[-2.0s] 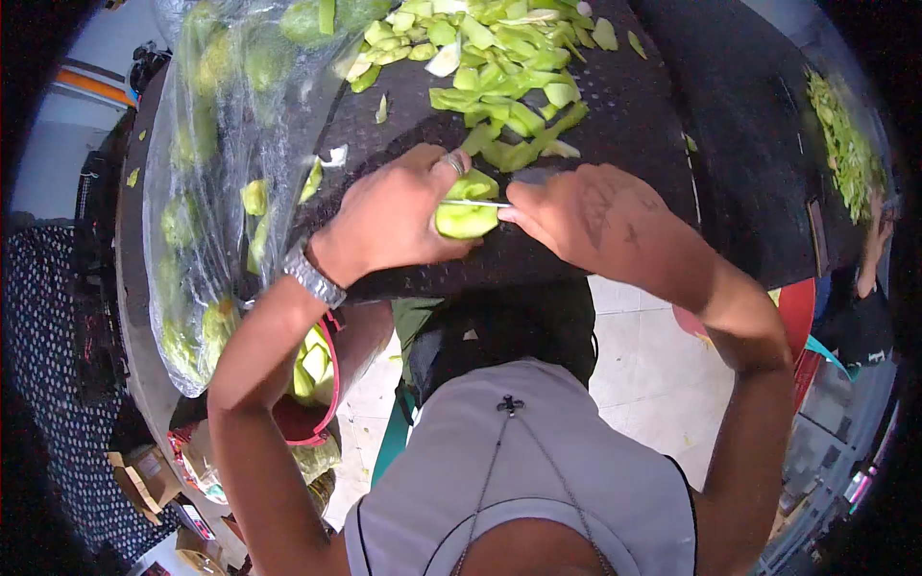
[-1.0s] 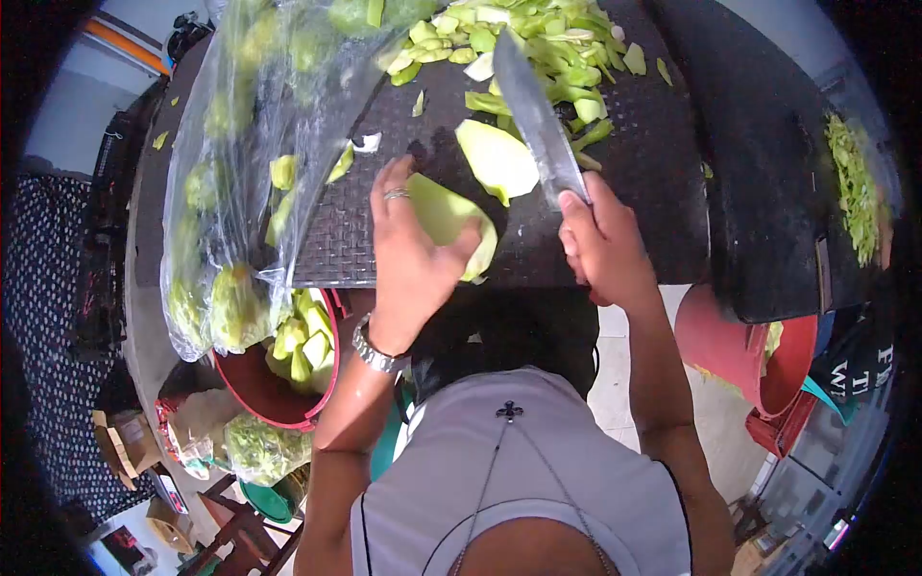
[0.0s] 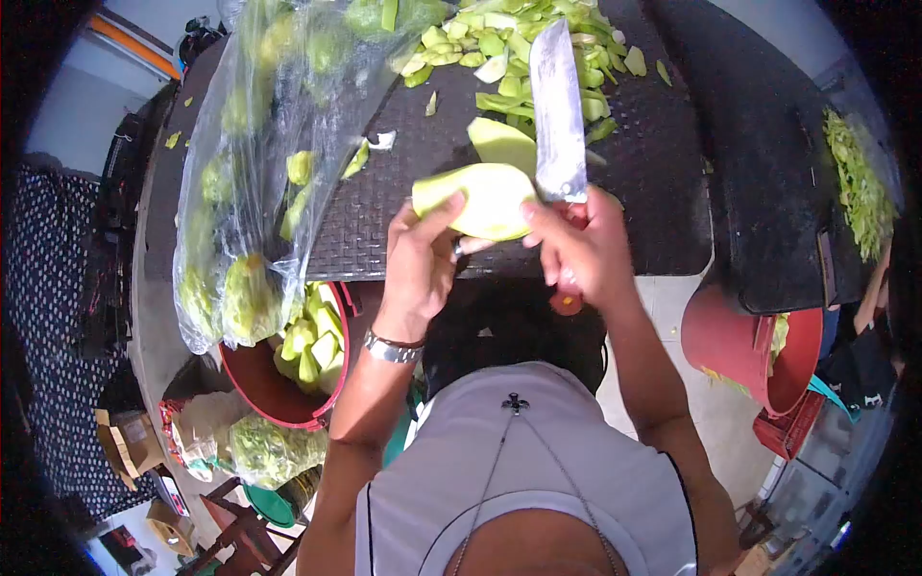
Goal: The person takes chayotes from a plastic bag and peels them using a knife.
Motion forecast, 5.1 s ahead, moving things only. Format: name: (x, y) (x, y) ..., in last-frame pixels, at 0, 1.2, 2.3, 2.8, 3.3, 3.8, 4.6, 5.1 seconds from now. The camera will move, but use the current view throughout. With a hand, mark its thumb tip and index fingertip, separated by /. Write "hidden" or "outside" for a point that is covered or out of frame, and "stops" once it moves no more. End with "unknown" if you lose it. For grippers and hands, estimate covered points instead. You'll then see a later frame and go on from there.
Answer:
red-handled knife: (560, 144) (467, 203) (505, 72) (507, 75) (525, 184) (525, 196) (536, 152) (444, 241)
peeled chayote half: (478, 200) (489, 231) (463, 111) (454, 141) (455, 156) (467, 163) (464, 175) (441, 158)
left hand: (454, 191)/(462, 181) (515, 214)/(492, 167) (389, 99)/(436, 92) (410, 103)/(468, 98) (410, 118)/(446, 112) (423, 114)/(474, 114) (418, 138)/(466, 133) (363, 135)/(439, 110)
right hand: (526, 206)/(535, 208) (508, 244)/(545, 189) (505, 102)/(515, 136) (532, 113)/(529, 124) (546, 213)/(551, 224) (535, 245)/(548, 228) (539, 181)/(532, 180) (485, 259)/(517, 239)

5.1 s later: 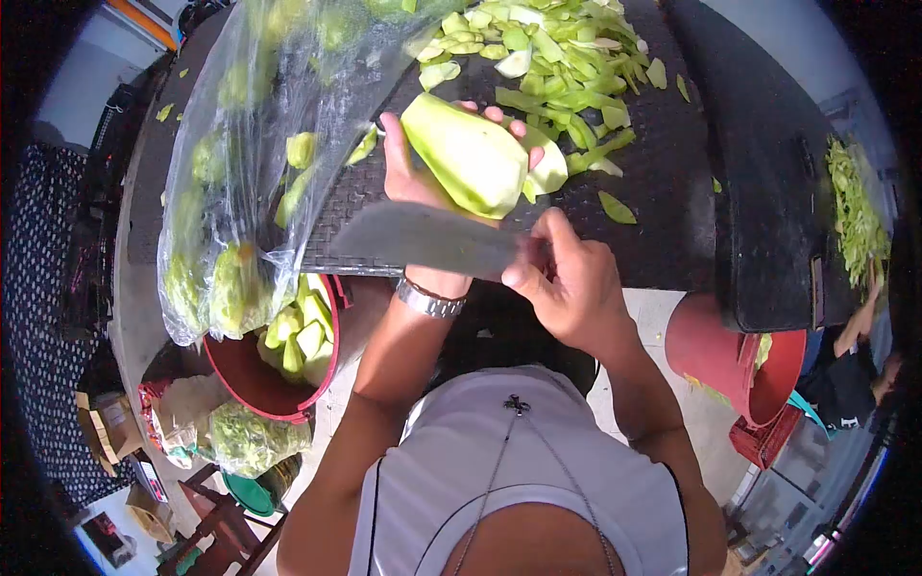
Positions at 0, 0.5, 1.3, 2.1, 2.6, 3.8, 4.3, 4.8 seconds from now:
red-handled knife: (461, 245) (461, 217) (448, 205) (497, 53) (558, 29) (526, 133) (537, 115) (527, 98)
peeled chayote half: (465, 156) (462, 158) (490, 180) (471, 71) (481, 63) (463, 70) (503, 100) (491, 79)
left hand: (380, 122)/(468, 104) (376, 129)/(467, 119) (408, 164)/(483, 140) (520, 102)/(512, 48) (463, 27)/(501, 31) (443, 32)/(477, 32) (503, 64)/(523, 70) (518, 97)/(512, 60)
right hand: (504, 268)/(536, 248) (491, 267)/(528, 249) (499, 248)/(535, 184) (531, 67)/(524, 148) (575, 42)/(553, 91) (531, 173)/(544, 167) (538, 143)/(535, 145) (536, 115)/(517, 134)

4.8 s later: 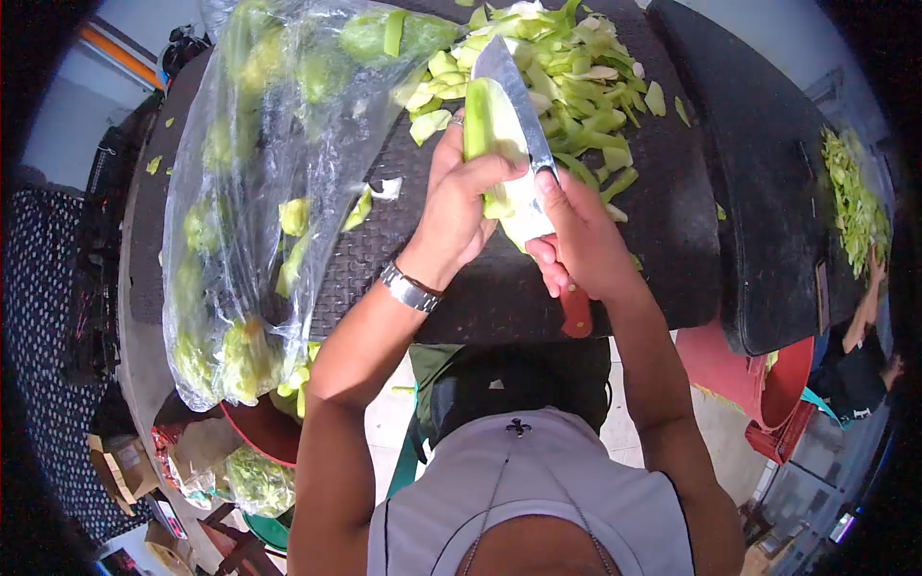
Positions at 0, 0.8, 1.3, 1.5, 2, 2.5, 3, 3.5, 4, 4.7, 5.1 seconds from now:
red-handled knife: (527, 158) (512, 127) (450, 193) (448, 195) (445, 192) (452, 195) (476, 190) (504, 97) (524, 96) (510, 108) (494, 123)
peeled chayote half: (488, 141) (463, 151) (452, 148) (450, 149) (453, 151) (483, 187) (491, 195) (447, 102) (447, 95) (438, 100) (441, 112)
left hand: (519, 162)/(509, 116) (389, 101)/(479, 96) (370, 116)/(462, 110) (369, 116)/(461, 112) (374, 121)/(464, 118) (400, 156)/(486, 148) (548, 248)/(487, 138) (498, 137)/(504, 77) (425, 103)/(456, 58) (426, 108)/(446, 72) (413, 72)/(458, 67)
right hand: (539, 180)/(518, 197) (526, 198)/(536, 206) (484, 250)/(512, 258) (484, 250)/(510, 261) (481, 247)/(508, 261) (492, 258)/(510, 223) (542, 248)/(531, 205) (553, 91)/(520, 167) (535, 112)/(524, 146) (520, 121)/(508, 150) (502, 137)/(496, 173)

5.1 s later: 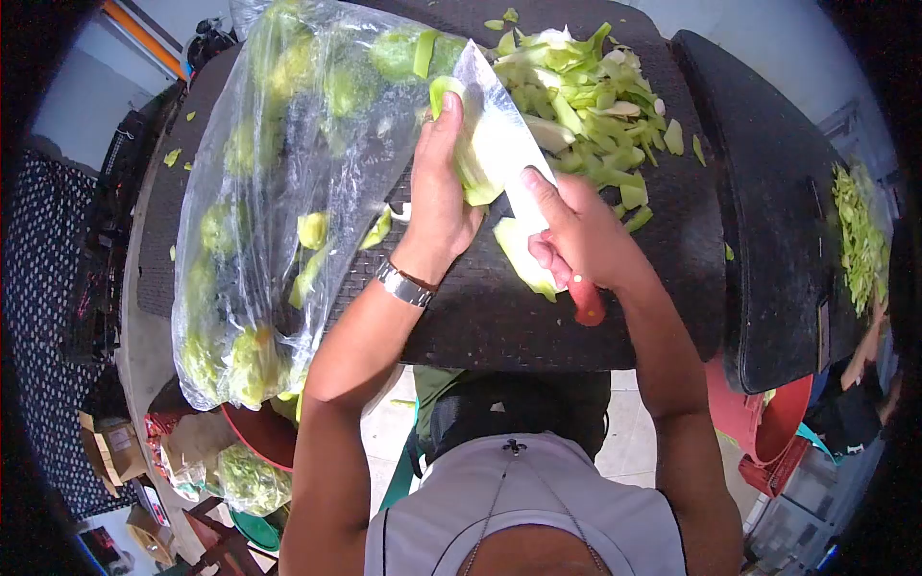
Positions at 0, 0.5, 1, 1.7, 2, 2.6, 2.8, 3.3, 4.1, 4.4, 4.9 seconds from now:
red-handled knife: (519, 158) (520, 172) (507, 168) (525, 175) (503, 165) (511, 178) (513, 178) (513, 206) (543, 160) (520, 174) (511, 177)
peeled chayote half: (468, 144) (481, 154) (459, 142) (488, 150) (460, 143) (468, 142) (470, 142) (477, 152) (470, 145) (461, 147) (458, 149)
left hand: (444, 102)/(488, 99) (448, 111)/(503, 116) (426, 94)/(479, 95) (473, 111)/(504, 116) (468, 116)/(482, 115) (492, 133)/(489, 120) (491, 130)/(493, 120) (429, 98)/(499, 117) (434, 103)/(478, 99) (435, 102)/(469, 99) (432, 100)/(461, 100)
right hand: (526, 174)/(517, 208) (522, 176)/(515, 226) (516, 188)/(522, 203) (531, 174)/(526, 218) (509, 176)/(511, 208) (518, 167)/(507, 216) (521, 169)/(507, 215) (510, 170)/(505, 228) (556, 176)/(557, 182) (532, 193)/(543, 201) (524, 204)/(534, 206)

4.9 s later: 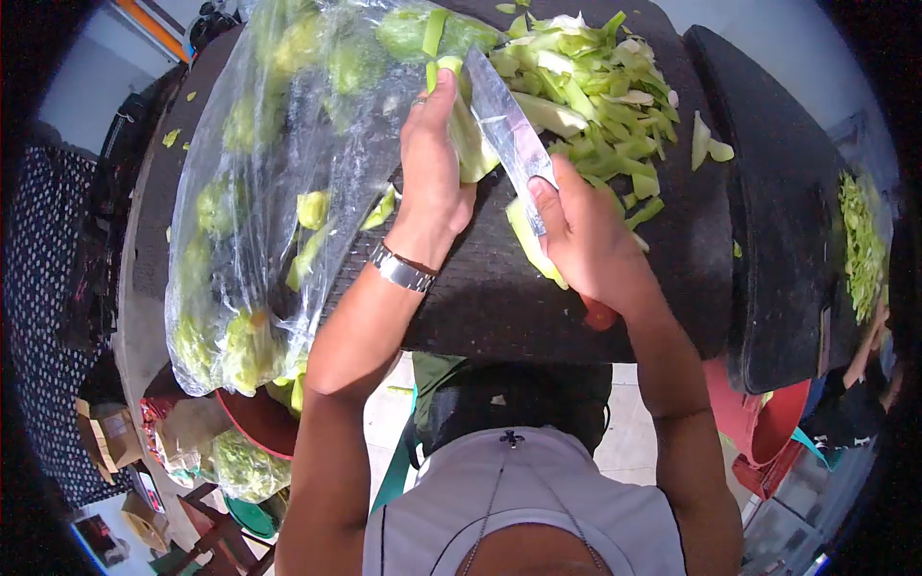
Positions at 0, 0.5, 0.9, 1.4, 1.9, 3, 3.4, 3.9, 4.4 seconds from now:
red-handled knife: (524, 158) (539, 192) (538, 197) (545, 187) (547, 169) (575, 171) (635, 101) (564, 169) (759, 166)
peeled chayote half: (470, 127) (454, 114) (473, 121) (493, 135) (493, 123) (500, 127) (484, 124) (482, 126) (127, 349)
left hand: (445, 75)/(474, 77) (423, 67)/(458, 69) (448, 78)/(479, 77) (493, 97)/(506, 94) (517, 133)/(506, 98) (472, 74)/(521, 89) (457, 79)/(502, 89) (474, 88)/(497, 86) (119, 345)/(106, 310)
right hand: (538, 186)/(547, 189) (558, 232)/(567, 232) (553, 238)/(564, 234) (546, 224)/(558, 228) (549, 191)/(547, 208) (591, 158)/(573, 189) (645, 149)/(655, 152) (574, 226)/(582, 224) (719, 186)/(707, 187)

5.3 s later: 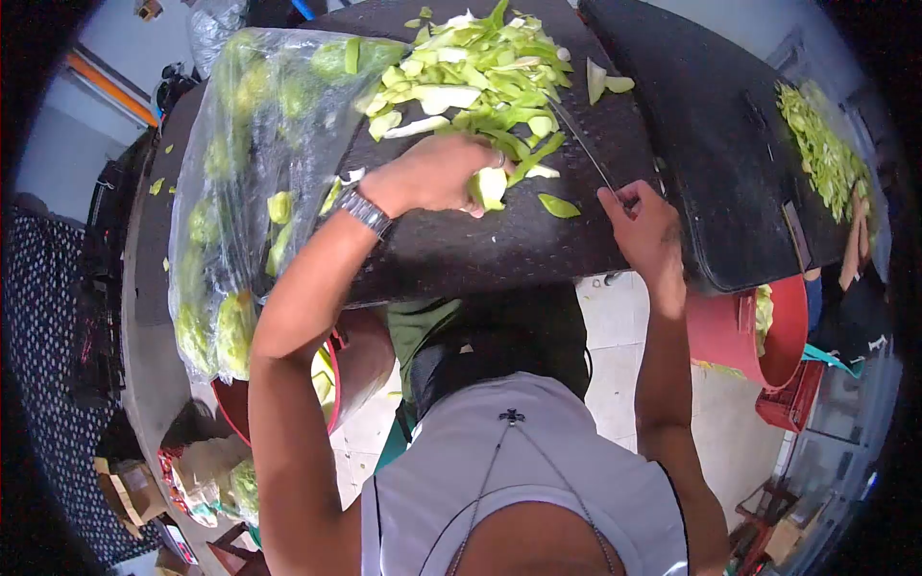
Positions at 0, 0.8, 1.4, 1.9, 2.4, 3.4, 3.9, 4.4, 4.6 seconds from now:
red-handled knife: (594, 161) (531, 178) (500, 144) (293, 231) (255, 191) (282, 116) (429, 69) (470, 55) (470, 40)
peeled chayote half: (488, 187) (257, 323) (313, 391) stops
clear plastic bag of chayotes: (259, 180) (259, 180) (259, 180) (238, 197) (241, 197) (231, 198) (232, 173) stops
whole yellow-green chayote: (236, 328) (236, 328) (236, 328) (236, 328) (236, 328) (236, 328) (294, 178) (276, 144) (292, 85)
left hand: (480, 207)/(510, 166) (268, 330)/(252, 299) (264, 312)/(258, 285) (243, 369)/(218, 356) (201, 284)/(193, 310) (174, 270)/(169, 280) (291, 177)/(283, 151) (290, 175)/(260, 134) (291, 82)/(306, 70)
right hand: (603, 194)/(623, 200) (550, 211)/(578, 200) (522, 175)/(548, 162) (278, 210)/(265, 255) (244, 164)/(225, 191) (264, 108)/(268, 141) (445, 93)/(483, 86) (481, 81)/(514, 90) (477, 71)/(508, 86)

